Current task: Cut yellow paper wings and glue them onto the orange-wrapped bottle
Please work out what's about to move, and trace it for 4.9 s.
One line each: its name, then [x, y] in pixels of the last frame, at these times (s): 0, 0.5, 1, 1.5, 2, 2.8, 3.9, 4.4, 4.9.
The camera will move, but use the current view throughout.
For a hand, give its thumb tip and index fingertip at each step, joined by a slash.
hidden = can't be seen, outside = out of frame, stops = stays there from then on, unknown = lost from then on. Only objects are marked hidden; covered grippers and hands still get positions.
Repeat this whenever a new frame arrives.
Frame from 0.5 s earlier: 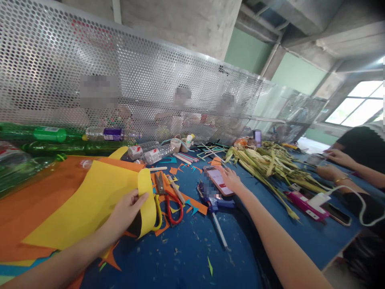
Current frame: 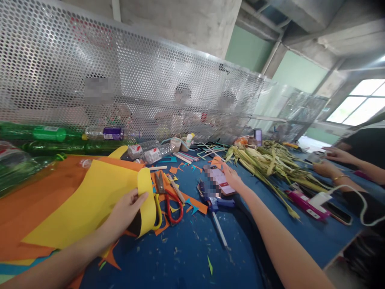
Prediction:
yellow paper wing strip: hidden [145, 200] [142, 200] [142, 199] [137, 196] [142, 207] stops
scissors with red and yellow handles: [164, 200] [164, 200] [162, 196] [174, 187] [174, 193] [173, 205] stops
right hand: [224, 165]/[219, 163] [217, 160]/[216, 162] [156, 212]/[167, 202] [161, 194]/[163, 199] unknown

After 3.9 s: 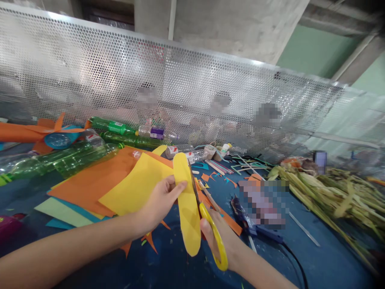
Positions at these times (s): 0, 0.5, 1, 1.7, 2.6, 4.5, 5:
yellow paper wing strip: [187, 205] [187, 205] [186, 203] [187, 204] [186, 205] [178, 193] [182, 194]
scissors with red and yellow handles: [203, 213] [203, 213] [203, 213] [203, 213] [202, 213] [204, 196] [203, 203]
left hand: [190, 182]/[192, 185] [190, 183]/[193, 186] [187, 180]/[188, 185] [190, 182]/[191, 184] [189, 182]/[192, 184] [179, 178]/[181, 183] [183, 177]/[188, 180]
right hand: [199, 217]/[191, 220] [198, 217]/[191, 222] [197, 219]/[192, 223] [197, 217]/[190, 222] [194, 216]/[194, 228] [197, 200]/[196, 204] unknown

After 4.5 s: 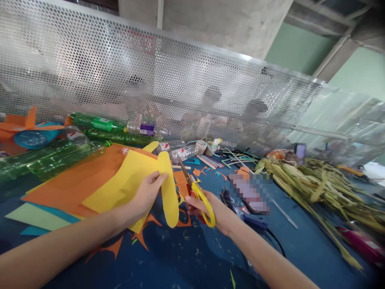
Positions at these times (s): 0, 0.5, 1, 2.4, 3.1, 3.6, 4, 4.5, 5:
yellow paper wing strip: [168, 189] [173, 190] [175, 195] stops
scissors with red and yellow handles: [195, 191] [194, 197] [193, 204] hidden [193, 205] stops
left hand: [169, 174]/[172, 179] [173, 173]/[178, 176] [177, 175]/[182, 178] [178, 178]/[182, 183] stops

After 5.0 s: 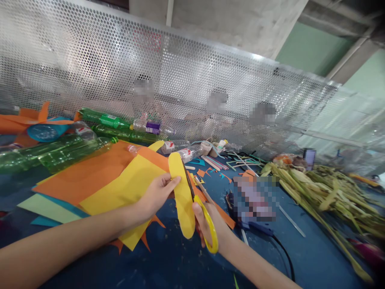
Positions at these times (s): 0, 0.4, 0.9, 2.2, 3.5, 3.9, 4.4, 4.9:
yellow paper wing strip: [182, 195] [183, 188] [185, 197] [189, 191] [184, 184] stops
left hand: [185, 178]/[188, 183] [179, 175]/[182, 182] [183, 182]/[186, 190] [190, 208]/[195, 204] [188, 200]/[191, 196] stops
right hand: [189, 202]/[192, 224] [200, 198]/[202, 198] [196, 201]/[188, 194] [192, 196]/[193, 196] [190, 199]/[193, 201] stops

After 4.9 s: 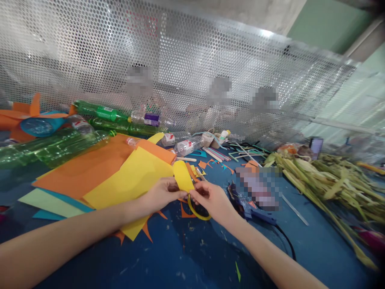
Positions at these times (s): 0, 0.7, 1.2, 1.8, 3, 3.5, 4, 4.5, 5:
yellow paper wing strip: [183, 177] [184, 176] [183, 177] [182, 177] [185, 179] [180, 173] [175, 162] [173, 153] [174, 157]
scissors with red and yellow handles: [199, 203] [199, 203] [199, 203] [199, 203] [199, 203] [198, 196] [212, 179] [208, 184] [202, 188]
left hand: [189, 194]/[193, 188] [190, 194]/[194, 188] [189, 190]/[192, 191] [190, 195]/[192, 190] [184, 183]/[184, 180] [181, 178]/[181, 174] [177, 167]/[177, 165] [174, 160]/[175, 157] [177, 163]/[178, 160]
right hand: [191, 191]/[192, 195] [192, 191]/[193, 193] [192, 191]/[193, 194] [190, 192]/[192, 195] [201, 182]/[201, 185] [199, 199]/[204, 196] [201, 181]/[201, 186] unknown

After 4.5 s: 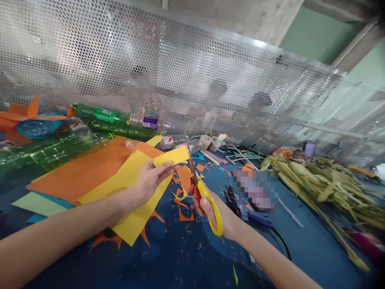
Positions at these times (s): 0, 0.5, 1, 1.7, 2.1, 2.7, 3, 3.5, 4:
yellow paper wing strip: [171, 157] [173, 160] [173, 161] [173, 162] [173, 164] [180, 181] [184, 191] [180, 186] [177, 187]
scissors with red and yellow handles: [205, 186] [200, 191] [199, 191] [198, 191] [198, 191] [199, 190] [199, 195] stops
yellow paper wing piece: hidden hidden hidden hidden hidden hidden hidden [198, 178] [188, 196]
left hand: [173, 163]/[174, 160] [176, 166]/[176, 163] [176, 167]/[177, 165] [176, 167]/[177, 164] [176, 168]/[176, 167] [182, 187]/[180, 181] [184, 195]/[182, 190] [181, 183]/[182, 188] [182, 185]/[183, 188]

